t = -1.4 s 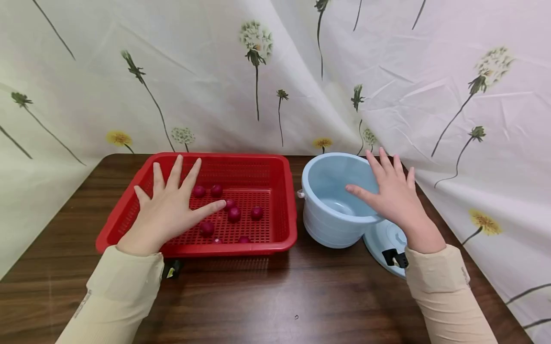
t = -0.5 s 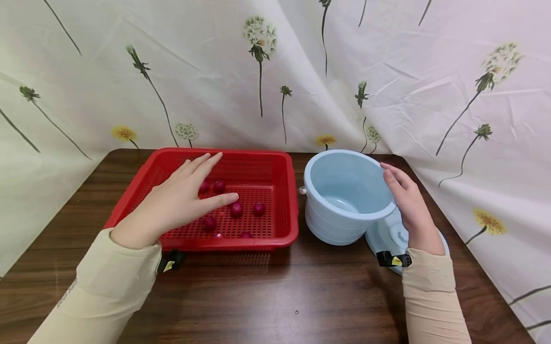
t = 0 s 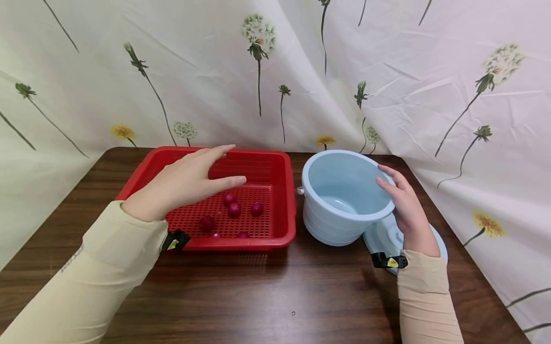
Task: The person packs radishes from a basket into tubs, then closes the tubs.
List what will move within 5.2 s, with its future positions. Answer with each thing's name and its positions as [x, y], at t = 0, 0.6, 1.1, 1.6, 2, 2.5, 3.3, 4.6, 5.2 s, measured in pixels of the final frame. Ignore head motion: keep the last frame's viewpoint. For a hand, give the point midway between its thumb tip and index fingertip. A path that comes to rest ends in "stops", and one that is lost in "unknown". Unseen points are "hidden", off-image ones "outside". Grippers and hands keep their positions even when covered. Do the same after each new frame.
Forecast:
small red radish: [257, 208] [257, 208] [257, 208] [257, 208] [257, 208] [259, 206] [266, 196] [289, 168] [310, 165]
left hand: [230, 162] [246, 164] [248, 176] [249, 194] [248, 201] [251, 209] [257, 199] [282, 171] [303, 167]

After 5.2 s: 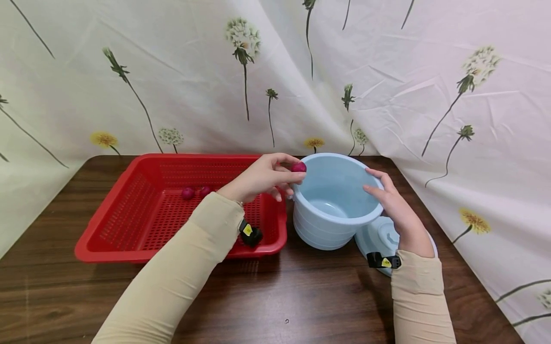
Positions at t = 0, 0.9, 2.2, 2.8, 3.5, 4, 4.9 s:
small red radish: [299, 168] [312, 174] [339, 211] stops
left hand: [292, 171] [305, 176] [274, 169] [236, 167] [201, 165] [186, 168] [181, 181]

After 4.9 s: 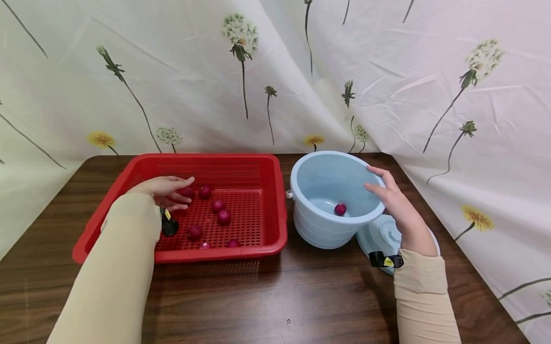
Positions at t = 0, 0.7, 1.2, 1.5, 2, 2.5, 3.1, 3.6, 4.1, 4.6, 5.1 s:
small red radish: [187, 193] [187, 193] [187, 194] [193, 188] [199, 177] [212, 170] [232, 165] [261, 163] [290, 167] [316, 175] [327, 173]
left hand: [179, 181] [178, 192] [180, 194] [186, 187] [191, 175] [203, 170] [223, 166] [251, 165] [282, 167] [307, 174] [319, 173]

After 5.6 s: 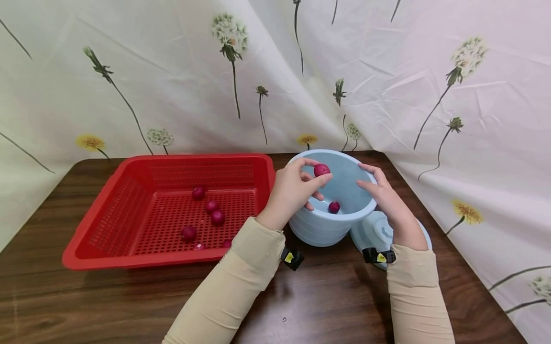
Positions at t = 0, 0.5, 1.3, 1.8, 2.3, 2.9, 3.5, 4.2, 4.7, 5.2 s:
left hand: [315, 171] [314, 175] [304, 168] [249, 156] [211, 164] [193, 175] [191, 183] [187, 189] [183, 191] [191, 195]

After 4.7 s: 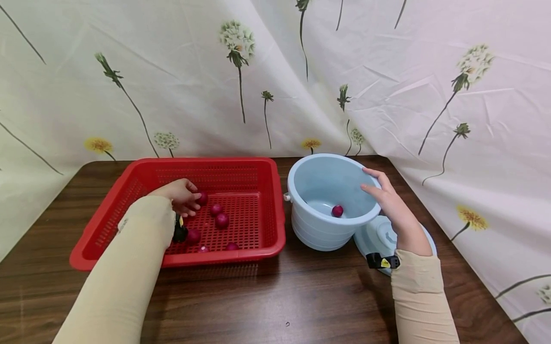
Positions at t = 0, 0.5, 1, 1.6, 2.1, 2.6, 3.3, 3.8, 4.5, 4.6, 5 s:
small red radish: [201, 199] [205, 200] [208, 199] [212, 190] [221, 180] [246, 168] [276, 160] [297, 155] [320, 156] [322, 158] [330, 161]
left hand: [188, 194] [196, 197] [199, 196] [204, 186] [211, 178] [234, 167] [266, 161] [286, 155] [308, 155] [310, 156] [317, 158]

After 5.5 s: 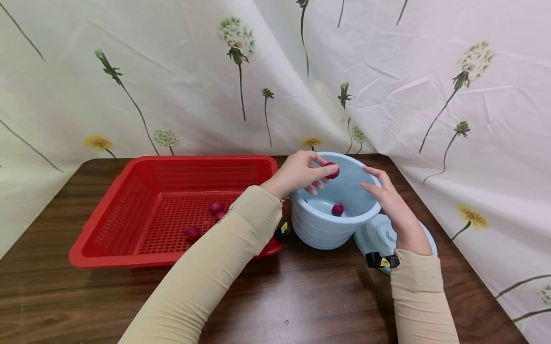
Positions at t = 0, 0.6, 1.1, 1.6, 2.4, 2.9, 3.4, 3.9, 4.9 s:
left hand: [320, 169] [320, 173] [321, 173] [320, 165] [276, 169] [251, 186] [240, 225] [234, 239] [219, 248]

